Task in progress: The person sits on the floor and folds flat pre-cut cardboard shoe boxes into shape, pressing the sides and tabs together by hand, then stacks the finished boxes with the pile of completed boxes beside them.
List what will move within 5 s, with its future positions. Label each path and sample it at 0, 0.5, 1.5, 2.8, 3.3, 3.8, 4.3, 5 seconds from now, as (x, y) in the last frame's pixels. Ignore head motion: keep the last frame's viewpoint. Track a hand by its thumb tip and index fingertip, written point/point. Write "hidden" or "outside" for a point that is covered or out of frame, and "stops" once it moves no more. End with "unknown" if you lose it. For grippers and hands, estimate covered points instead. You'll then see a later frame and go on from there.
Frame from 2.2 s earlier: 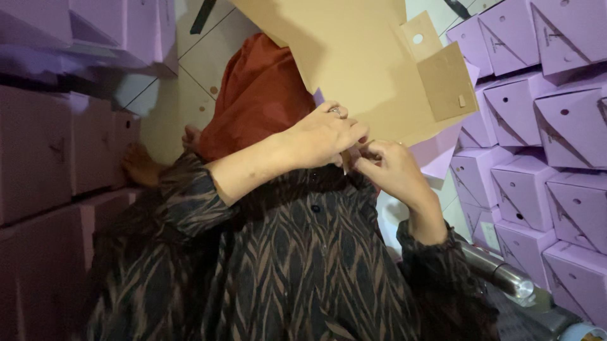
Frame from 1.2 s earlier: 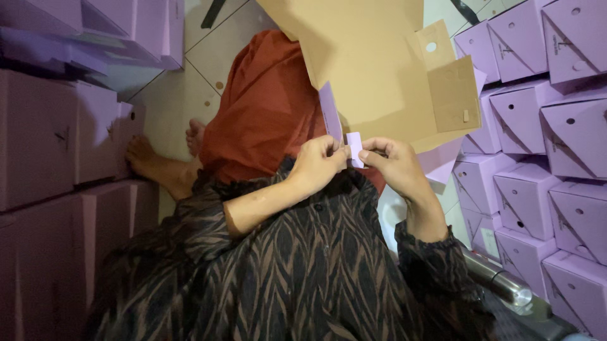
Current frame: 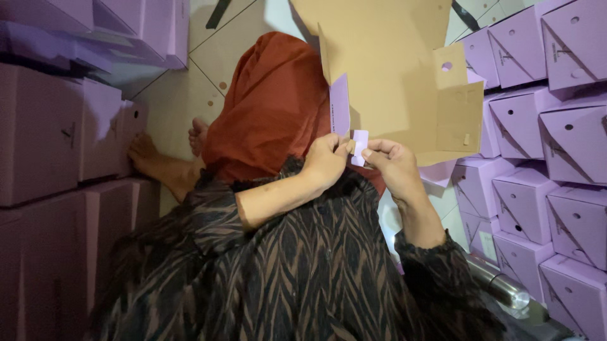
purple and brown cardboard shoe box: (389, 71) (395, 71) (383, 69) (369, 81) (367, 75) (365, 73) (365, 70) (358, 75)
left hand: (349, 143)/(348, 152) (346, 145)/(344, 150) (348, 149)/(363, 139) (342, 181)/(341, 180) (341, 173)/(343, 170) (344, 174)/(345, 171) (321, 107)/(287, 70) (305, 83)/(284, 30)
right hand: (365, 153)/(358, 146) (361, 153)/(359, 149) (373, 161)/(371, 159) (350, 179)/(347, 179) (345, 185)/(352, 182) (344, 185)/(350, 181) (364, 173)/(373, 179) (324, 199)/(328, 165)

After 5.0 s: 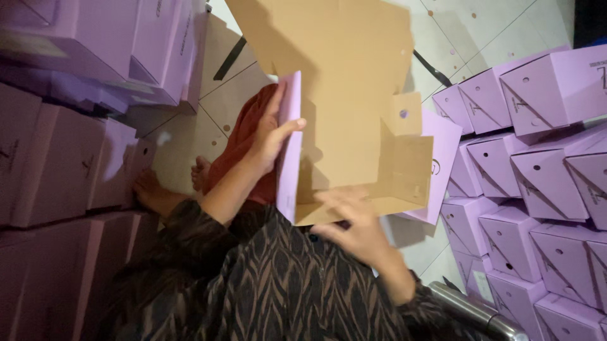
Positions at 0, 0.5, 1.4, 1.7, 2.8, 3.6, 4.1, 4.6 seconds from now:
purple and brown cardboard shoe box: (349, 118) (356, 125) (364, 117) (365, 113) (379, 93) (395, 83) (406, 92) (412, 86)
left hand: (302, 124)/(284, 80) (267, 138)/(257, 55) (287, 81)/(299, 43) (304, 91)/(280, 26) (292, 8)/outside (319, 10)/outside (358, 9)/outside (342, 9)/outside
right hand: (318, 230)/(322, 198) (467, 163)/(457, 145) (426, 158)/(456, 137) (423, 157)/(452, 139) (515, 117)/outside (600, 78)/(572, 43) (538, 76)/(580, 54) (569, 110)/outside

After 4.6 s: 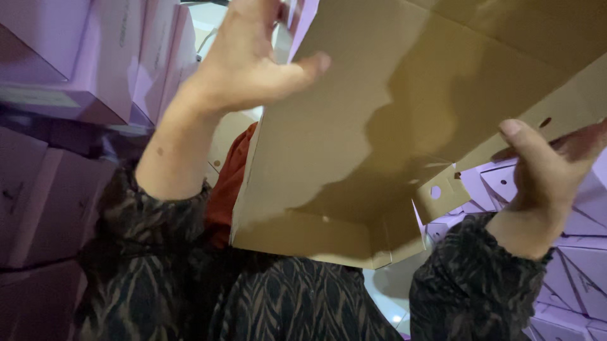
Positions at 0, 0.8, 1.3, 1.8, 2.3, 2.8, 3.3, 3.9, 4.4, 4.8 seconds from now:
purple and brown cardboard shoe box: (379, 123) (378, 137) (369, 140) (328, 135) (325, 140) (329, 144) (338, 157) (371, 153) (392, 168) (396, 167)
left hand: (313, 67)/(311, 2) (311, 83)/(346, 33) (304, 107)/(317, 62) (264, 89)/(264, 85) (275, 109)/(259, 100) (298, 139)/(290, 112) (311, 167)/(302, 158) (304, 209)/(313, 193) (312, 195)/(309, 187) (313, 185)/(330, 173)
right hand: (513, 138)/(579, 93) (523, 138)/(532, 106) (521, 135)/(519, 124) (392, 195)/(398, 158) (361, 216)/(364, 198) (372, 229)/(377, 215) (371, 237)/(366, 218) (346, 226)/(342, 209) (326, 201)/(322, 187) (328, 186)/(325, 177)

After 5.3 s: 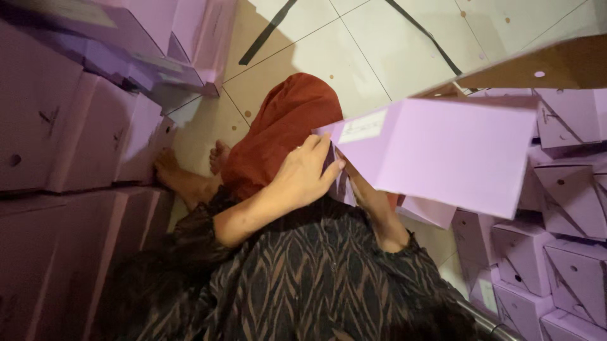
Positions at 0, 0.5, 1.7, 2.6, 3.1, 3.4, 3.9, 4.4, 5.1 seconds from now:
purple and brown cardboard shoe box: (427, 152) (426, 133) (421, 140) (424, 134) (425, 136) (422, 146) (425, 137) stops
left hand: (341, 162)/(329, 133) (345, 154)/(323, 140) (336, 145)/(316, 144) (323, 144)/(320, 145) (324, 146)/(321, 145) (328, 143)/(319, 146) (322, 140)/(311, 147) (328, 138)/(316, 144) (328, 137)/(314, 142)
right hand: (345, 158)/(348, 142) (339, 164)/(335, 151) (334, 141)/(333, 136) (340, 136)/(337, 134) (339, 136)/(334, 141) (341, 137)/(337, 139) (338, 139)/(335, 141) (341, 143)/(335, 144) (346, 140)/(342, 142)

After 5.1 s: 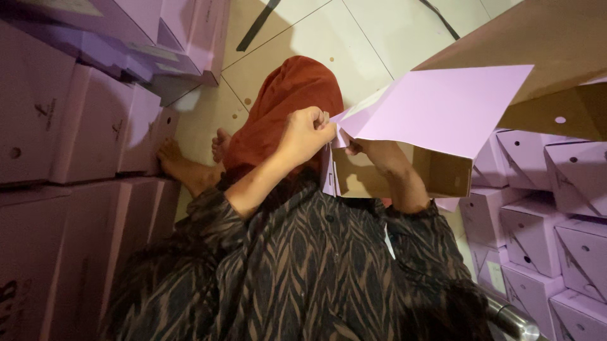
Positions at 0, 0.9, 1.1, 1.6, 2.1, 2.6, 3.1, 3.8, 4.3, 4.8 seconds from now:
purple and brown cardboard shoe box: (436, 123) (444, 118) (445, 112) (446, 115) (446, 119) (450, 121) (449, 124) (449, 116) (448, 121) (445, 122)
left hand: (331, 125)/(318, 131) (334, 127)/(332, 132) (333, 128)/(332, 132) (339, 127)/(335, 133) (340, 129)/(332, 134) (341, 131)/(338, 136) (339, 135)/(333, 140) (339, 136)/(332, 138) (349, 129)/(330, 138) (352, 123)/(331, 132)
right hand: (351, 126)/(346, 129) (348, 129)/(343, 129) (349, 126)/(343, 130) (353, 127)/(347, 129) (353, 131)/(348, 134) (353, 134)/(349, 137) (351, 135)/(349, 129) (346, 133)/(336, 136) stops

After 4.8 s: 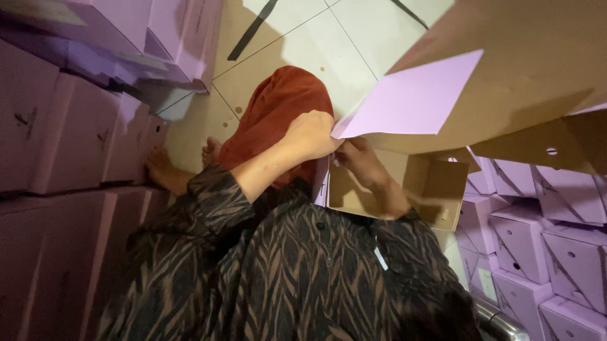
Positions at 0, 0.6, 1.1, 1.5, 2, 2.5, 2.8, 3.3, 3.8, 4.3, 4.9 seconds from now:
purple and brown cardboard shoe box: (436, 131) (437, 136) (433, 136) (431, 139) (430, 140) (433, 132) (429, 131) (429, 148) (431, 138) (422, 166) (423, 144)
left hand: (346, 130)/(325, 139) (339, 147)/(328, 147) (335, 143)/(319, 143) (332, 139)/(322, 142) (333, 138)/(321, 141) (332, 153)/(320, 147) (327, 149)/(321, 146) (332, 157)/(318, 153) (330, 151)/(331, 148) (329, 155)/(319, 155) (335, 154)/(325, 152)
right hand: (336, 138)/(329, 142) (338, 139)/(330, 139) (335, 134)/(328, 139) (335, 138)/(328, 138) (342, 140)/(337, 136) (332, 157)/(329, 144) (325, 152)/(320, 143) (342, 138)/(338, 130) (328, 147)/(325, 140) (336, 144)/(333, 136) (326, 151)/(322, 144)

